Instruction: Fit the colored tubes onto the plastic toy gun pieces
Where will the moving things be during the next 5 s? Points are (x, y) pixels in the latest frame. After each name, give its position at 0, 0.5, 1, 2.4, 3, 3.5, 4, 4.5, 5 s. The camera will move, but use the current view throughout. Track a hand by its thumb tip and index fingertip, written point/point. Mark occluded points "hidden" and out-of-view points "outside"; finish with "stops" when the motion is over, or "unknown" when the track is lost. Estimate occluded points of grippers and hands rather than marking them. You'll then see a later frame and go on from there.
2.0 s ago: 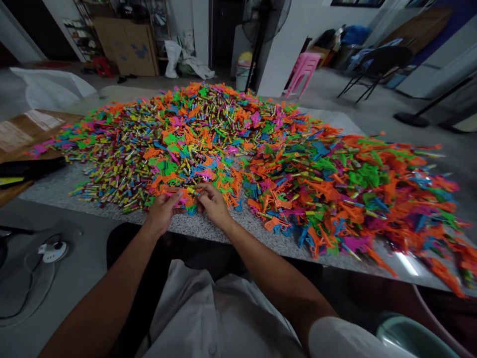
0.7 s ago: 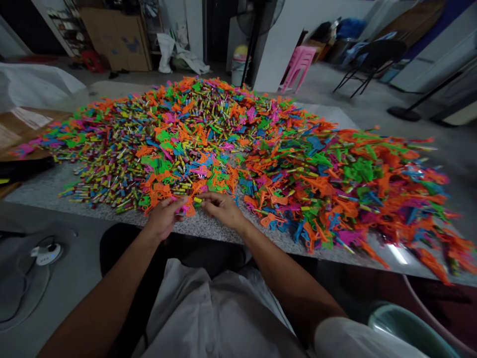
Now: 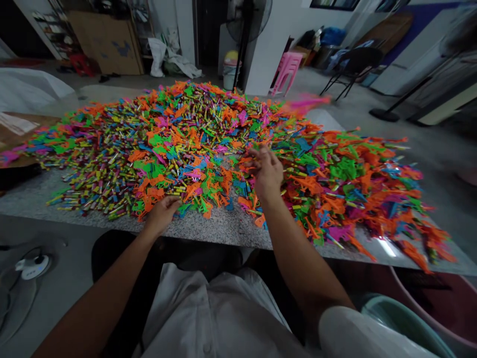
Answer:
blue toy gun: hidden hidden (172, 203) (180, 206) (187, 211) (192, 213) (193, 218) (200, 217) (233, 187)
pink and white tube: hidden hidden (202, 185) (194, 202) (200, 211) (204, 213) (204, 216) (209, 214) hidden
left hand: (184, 201)/(181, 200) (182, 210)/(182, 202) (175, 196)/(170, 198) (184, 196)/(182, 198) (194, 202)/(189, 202) (200, 205)/(196, 205) (200, 206)/(198, 205) (206, 212)/(204, 216) (196, 204)/(193, 206)
right hand: (252, 154)/(245, 151) (183, 184)/(185, 183) (202, 192)/(201, 194) (200, 206)/(191, 204) (204, 217)/(193, 207) (208, 218)/(198, 209) (206, 218)/(198, 212) (210, 216)/(204, 214) (247, 181)/(243, 188)

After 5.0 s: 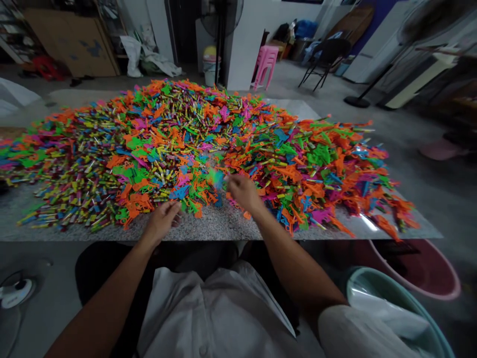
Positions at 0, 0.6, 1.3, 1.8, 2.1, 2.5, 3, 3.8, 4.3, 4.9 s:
blue toy gun: hidden hidden (174, 192) (169, 188) (168, 194) (172, 192) (172, 192) (311, 125) (311, 125) hidden
yellow tube: hidden hidden (193, 170) (193, 195) (187, 196) (189, 194) (188, 196) (307, 113) hidden hidden
left hand: (183, 204)/(181, 207) (165, 212)/(164, 212) (179, 196)/(175, 186) (179, 191)/(171, 187) (173, 190)/(169, 191) (180, 192)/(175, 191) (180, 192)/(176, 192) (173, 213)/(173, 211) (177, 210)/(177, 209) (198, 211)/(194, 206)
right hand: (230, 176)/(228, 183) (165, 194)/(165, 194) (190, 174)/(192, 178) (193, 198)/(194, 198) (187, 196)/(186, 197) (188, 195)/(187, 194) (189, 195)/(187, 193) (176, 181)/(176, 184) (171, 185)/(176, 188) (210, 214)/(207, 212)

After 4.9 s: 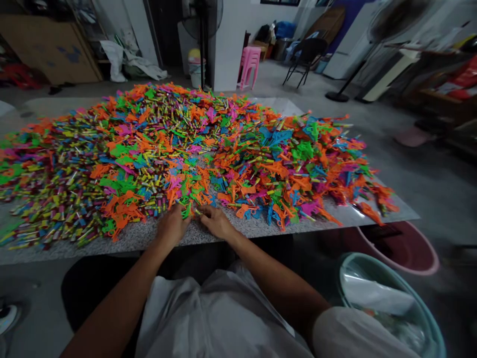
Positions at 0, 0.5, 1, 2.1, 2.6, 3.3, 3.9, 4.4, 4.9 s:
green toy gun: (186, 210) (175, 210) (173, 211) hidden hidden hidden hidden hidden hidden
yellow tube: (198, 211) (194, 202) (191, 207) hidden hidden hidden hidden hidden hidden
orange toy gun: hidden hidden hidden hidden hidden (197, 197) (195, 198) (195, 207) (195, 211)
pale yellow tube: hidden hidden hidden hidden (205, 188) (224, 211) (219, 197) (213, 201) (211, 208)
left hand: (190, 215)/(186, 210) (180, 210)/(176, 207) (184, 210)/(180, 209) (172, 221)/(170, 223) (198, 206)/(201, 202) (202, 201)/(203, 191) (200, 201)/(204, 192) (199, 208)/(206, 200) (202, 213)/(207, 205)
right hand: (201, 217)/(198, 215) (196, 202)/(199, 204) (192, 207)/(191, 207) (155, 207)/(156, 206) (202, 191)/(204, 194) (226, 216)/(224, 215) (221, 201)/(216, 197) (214, 205)/(210, 200) (214, 213)/(209, 207)

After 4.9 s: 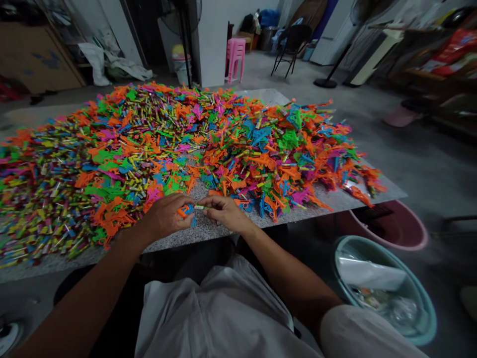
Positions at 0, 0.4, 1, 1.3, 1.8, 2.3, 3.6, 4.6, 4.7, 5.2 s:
orange toy gun: hidden hidden hidden hidden (186, 188) (169, 203) (149, 208) (155, 208) (156, 209) (161, 210)
pale green tube: hidden hidden hidden hidden hidden hidden (167, 200) (170, 202) (171, 202) (174, 207)
left hand: (190, 212)/(195, 204) (190, 214)/(193, 204) (176, 217)/(178, 211) (169, 225)/(172, 220) (174, 213)/(175, 206) (165, 198)/(169, 197) (153, 200)/(157, 202) (159, 202)/(160, 202) (160, 201)/(160, 201) (165, 201)/(167, 204)
right hand: (202, 212)/(197, 205) (201, 216)/(197, 210) (204, 159)/(200, 157) (188, 173)/(188, 170) (188, 174)/(186, 172) (176, 198)/(170, 195) (166, 201)/(168, 198) (171, 206)/(169, 201) (171, 207)/(170, 202) (174, 209)/(175, 204)

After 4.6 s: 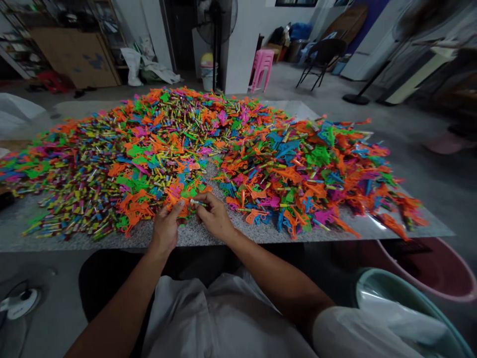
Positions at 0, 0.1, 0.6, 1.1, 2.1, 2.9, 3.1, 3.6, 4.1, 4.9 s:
orange toy gun: hidden hidden hidden hidden (197, 202) (189, 195) (189, 195) (189, 197) (250, 136) hidden
yellow tube: hidden hidden hidden hidden (225, 195) (203, 201) (206, 200) (204, 203) hidden hidden
orange toy gun: hidden hidden hidden hidden hidden hidden hidden hidden (208, 195) (213, 206)
left hand: (185, 200)/(183, 200) (186, 199)/(184, 200) (189, 200)/(188, 203) (185, 216)/(184, 215) (197, 207)/(195, 201) (198, 196)/(190, 193) (199, 196)/(192, 193) (199, 197)/(192, 193) (190, 204)/(187, 205) (203, 212)/(199, 208)
right hand: (195, 205)/(193, 201) (195, 206)/(194, 201) (196, 209)/(197, 205) (209, 166)/(207, 166) (222, 195)/(224, 196) (205, 201)/(204, 199) (207, 200)/(206, 199) (204, 203)/(202, 204) (245, 158)/(240, 160) (207, 201)/(213, 194)

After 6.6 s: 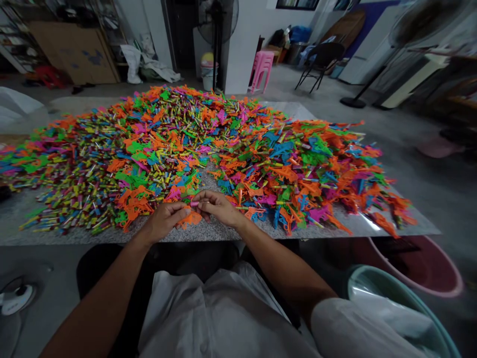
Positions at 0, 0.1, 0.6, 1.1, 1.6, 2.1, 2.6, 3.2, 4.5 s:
orange toy gun: (190, 218) (189, 219) (190, 225) (308, 113) (317, 119) hidden hidden hidden hidden
pink tube: (196, 203) (197, 204) (198, 213) hidden hidden hidden hidden hidden hidden
pink and white tube: hidden hidden hidden hidden hidden (208, 190) (206, 188) (198, 192) hidden
left hand: (191, 212)/(188, 218) (191, 212)/(188, 219) (194, 215)/(189, 223) (179, 203)/(178, 201) (196, 197)/(191, 188) (198, 199)/(197, 190) (189, 195)/(191, 189) (188, 190)/(184, 190) (171, 213)/(168, 203)
right hand: (197, 205)/(193, 203) (197, 207)/(193, 204) (204, 217)/(198, 213) (233, 158)/(231, 151) (198, 185)/(202, 185) (206, 193)/(207, 195) (205, 191)/(207, 192) (200, 194)/(196, 191) (200, 202)/(195, 197)

